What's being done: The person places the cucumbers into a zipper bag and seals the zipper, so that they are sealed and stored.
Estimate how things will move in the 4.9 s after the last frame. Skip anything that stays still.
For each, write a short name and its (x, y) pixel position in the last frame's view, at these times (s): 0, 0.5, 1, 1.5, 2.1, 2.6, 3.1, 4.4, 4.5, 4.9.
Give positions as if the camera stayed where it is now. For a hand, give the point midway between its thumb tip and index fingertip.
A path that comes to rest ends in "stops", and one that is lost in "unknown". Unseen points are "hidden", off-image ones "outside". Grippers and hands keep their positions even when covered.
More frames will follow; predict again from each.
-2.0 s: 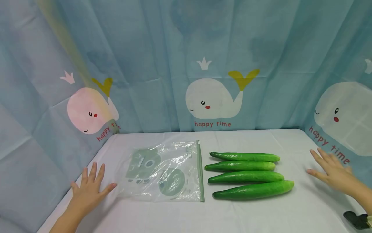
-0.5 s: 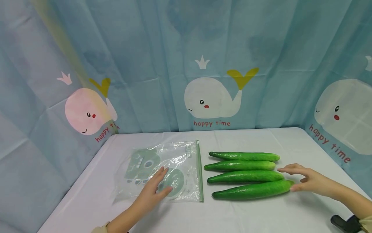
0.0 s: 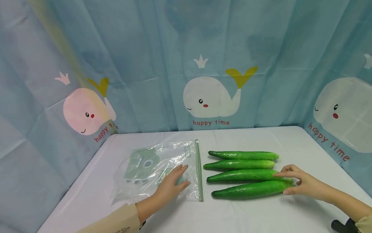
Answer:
green cucumber: (253, 190) (253, 189) (254, 190) (252, 189) (248, 171) (239, 161) (234, 157) (222, 153) stops
left hand: (186, 175) (198, 170) (198, 171) (190, 170) (186, 164) (184, 162) stops
right hand: (276, 185) (276, 188) (280, 190) (283, 189) (281, 171) (269, 163) (262, 158) (246, 151) (244, 151) (243, 149)

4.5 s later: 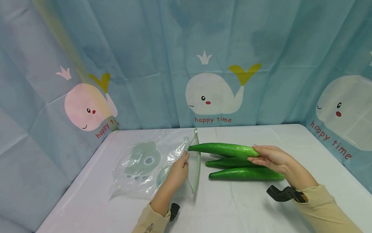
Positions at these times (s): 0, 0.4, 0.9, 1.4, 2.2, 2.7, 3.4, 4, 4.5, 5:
green cucumber: (225, 150) (223, 149) (216, 147) (210, 147) (196, 149) (191, 149) (183, 148) (176, 149) (170, 150) (169, 150)
right hand: (247, 148) (246, 147) (241, 143) (232, 142) (217, 145) (213, 146) (204, 146) (196, 155) (190, 157) (190, 158)

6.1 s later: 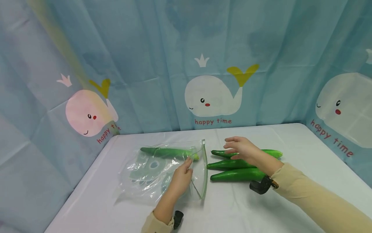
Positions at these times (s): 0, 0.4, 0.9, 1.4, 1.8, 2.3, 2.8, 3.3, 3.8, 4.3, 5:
green cucumber: (247, 153) (247, 153) (247, 153) (247, 153) (247, 153) (248, 154) (249, 153) (251, 142) (249, 148) (239, 157) (226, 160)
right hand: (222, 143) (240, 141) (255, 143) (261, 151) (261, 153) (262, 154) (263, 152) (270, 137) (270, 139) (259, 148) (244, 152)

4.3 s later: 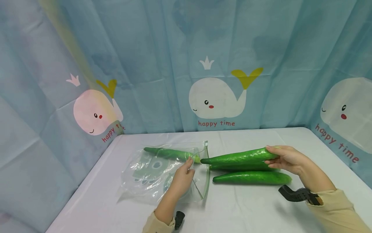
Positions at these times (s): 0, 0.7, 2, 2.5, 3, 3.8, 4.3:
green cucumber: (241, 158) (228, 161) (209, 163) (205, 164) (201, 164) (195, 164) (189, 164)
right hand: (262, 150) (247, 154) (229, 157) (225, 159) (222, 159) (214, 163) (209, 165)

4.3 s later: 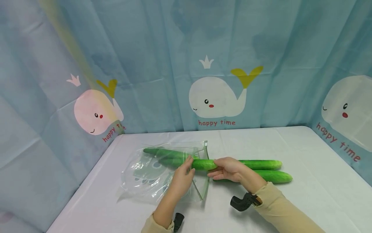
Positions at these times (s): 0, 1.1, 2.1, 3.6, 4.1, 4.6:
green cucumber: (188, 163) (175, 164) (171, 164) stops
right hand: (209, 164) (197, 172) (193, 173) (216, 161) (243, 166) (258, 177)

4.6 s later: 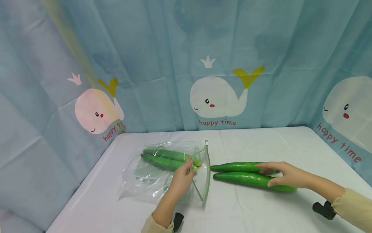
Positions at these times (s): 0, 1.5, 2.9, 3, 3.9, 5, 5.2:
green cucumber: (255, 181) (255, 180) (252, 171) (250, 172) (234, 172) (220, 174) (216, 174)
right hand: (259, 177) (271, 185) (279, 162) (276, 163) (256, 164) (239, 169) (236, 169)

